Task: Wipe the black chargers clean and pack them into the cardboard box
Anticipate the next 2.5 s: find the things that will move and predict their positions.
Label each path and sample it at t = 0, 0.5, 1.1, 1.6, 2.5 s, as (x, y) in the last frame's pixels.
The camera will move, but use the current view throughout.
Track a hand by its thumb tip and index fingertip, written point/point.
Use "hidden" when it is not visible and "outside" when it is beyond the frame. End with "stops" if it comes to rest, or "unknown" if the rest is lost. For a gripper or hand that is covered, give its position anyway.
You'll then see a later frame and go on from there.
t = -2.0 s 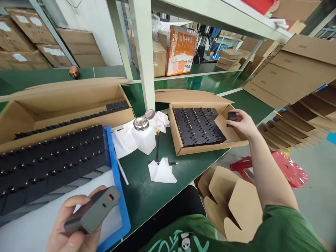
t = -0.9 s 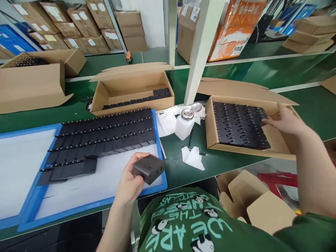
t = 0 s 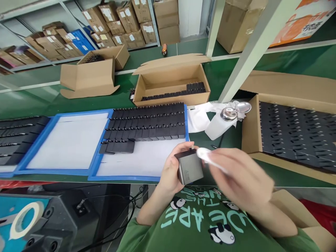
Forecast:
black charger: (190, 167) (181, 159) (183, 157) (189, 158) (188, 160)
white wiping cloth: (207, 156) (194, 146) (197, 150) (193, 142) (192, 148)
left hand: (173, 156)/(192, 144) (164, 157)/(178, 140) (167, 153)/(179, 138) (176, 154)/(187, 139) (171, 150)/(187, 140)
right hand: (212, 162)/(204, 159) (197, 162)/(187, 142) (197, 146)/(194, 146) (201, 151)/(190, 144) (198, 160)/(186, 151)

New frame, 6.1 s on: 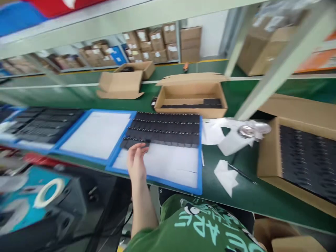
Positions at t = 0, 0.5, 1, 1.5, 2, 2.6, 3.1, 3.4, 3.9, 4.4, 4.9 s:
white wiping cloth: (226, 176) (226, 176) (226, 176) (226, 176) (226, 176) (226, 176) (226, 176) (226, 176) (215, 172) outside (238, 168)
pair of black chargers: (128, 143) (128, 143) (131, 145) (128, 145) (126, 146) (127, 143) (150, 155) (169, 164) (179, 165) (179, 165) (169, 164)
pair of black chargers: (143, 145) (143, 145) (143, 145) (135, 144) (132, 147) (225, 189) (232, 174) (182, 167) (189, 169) (190, 168) (187, 167)
left hand: (137, 146)/(139, 144) (139, 152)/(120, 140) (136, 147)/(134, 136) (136, 149)/(133, 140) (131, 150)/(131, 142) (132, 145)/(130, 138) unknown

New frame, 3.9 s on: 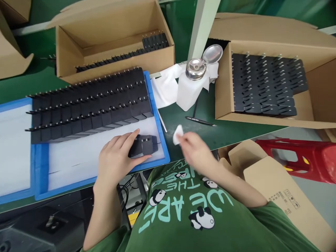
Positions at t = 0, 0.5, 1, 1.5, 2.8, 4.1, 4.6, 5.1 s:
white wiping cloth: (178, 134) (268, 147) (196, 122) (201, 125) (253, 130) (219, 114) (194, 63) (206, 95)
pair of black chargers: (135, 146) (135, 147) (121, 152) (122, 156) (181, 141) stops
pair of black chargers: (150, 144) (149, 144) (145, 144) (145, 152) (203, 140) stops
left hand: (149, 152)/(139, 130) (148, 150)/(140, 129) (128, 161)/(113, 137) (136, 161)/(128, 144) (178, 146)/(170, 124) (172, 137)/(176, 132) (153, 142)/(155, 137) (186, 150)/(190, 144)
right hand: (179, 142)/(172, 137) (261, 148)/(257, 130) (193, 132)/(187, 120) (145, 165)/(140, 142) (249, 130)/(250, 135) (210, 117)/(208, 113) (202, 67)/(197, 83) unknown

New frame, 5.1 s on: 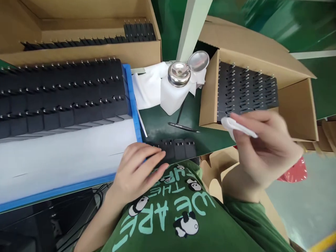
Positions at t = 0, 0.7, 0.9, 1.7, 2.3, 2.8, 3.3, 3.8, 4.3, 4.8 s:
white wiping cloth: (189, 107) (200, 140) (200, 151) (167, 138) (163, 140) (182, 138) (196, 140) (208, 143) (198, 159) (190, 150)
left hand: (164, 162)/(168, 157) (191, 153)/(188, 138) (191, 152)/(188, 139) (187, 163)/(194, 157) (187, 161)/(193, 157) (187, 162)/(193, 158) (187, 162)/(193, 158) (173, 163)/(171, 130) (175, 155)/(176, 137) (180, 156)/(178, 139)

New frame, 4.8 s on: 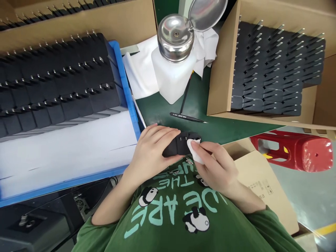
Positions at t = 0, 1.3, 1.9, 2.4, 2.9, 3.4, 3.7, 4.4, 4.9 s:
white wiping cloth: (195, 149) (179, 167) (162, 176) (154, 173) (196, 153) (159, 163) (186, 166) (166, 157) (166, 157)
pair of black chargers: (170, 146) (161, 148) (162, 146) (164, 146) (165, 145) (166, 143) (163, 147) (163, 144) (162, 144)
pair of black chargers: (187, 143) (191, 141) (191, 141) (192, 142) (192, 141) (191, 140) (191, 140) (191, 137) (191, 137)
left hand: (184, 151)/(181, 133) (171, 156)/(166, 124) (163, 155)/(158, 127) (157, 152)/(154, 125) (170, 154)/(167, 124) (155, 148)/(166, 125) (164, 156)/(157, 125) (161, 155)/(153, 126) (161, 155)/(156, 127)
right hand: (200, 152)/(190, 142) (185, 167)/(170, 160) (175, 170)/(157, 165) (162, 173)/(152, 169) (199, 155)/(187, 150) (162, 165)/(152, 163) (185, 162)/(167, 162) (176, 158)/(162, 154) (173, 156)/(159, 153)

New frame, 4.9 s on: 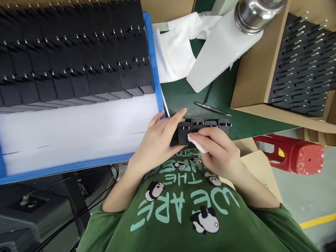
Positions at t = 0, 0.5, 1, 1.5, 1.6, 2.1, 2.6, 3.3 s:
white wiping cloth: (196, 143) (199, 144) (195, 148) (191, 149) (182, 148) (208, 145) (231, 142) (230, 140)
left hand: (184, 142)/(188, 111) (190, 137)/(200, 112) (187, 136)/(200, 112) (182, 140)/(187, 108) (177, 139)/(183, 108) (189, 144)/(191, 104) (216, 135)/(228, 119) (216, 132)/(225, 119)
right hand: (202, 143)/(191, 138) (202, 149)/(192, 144) (198, 151)/(187, 143) (196, 149)/(185, 146) (189, 149)/(179, 147) unknown

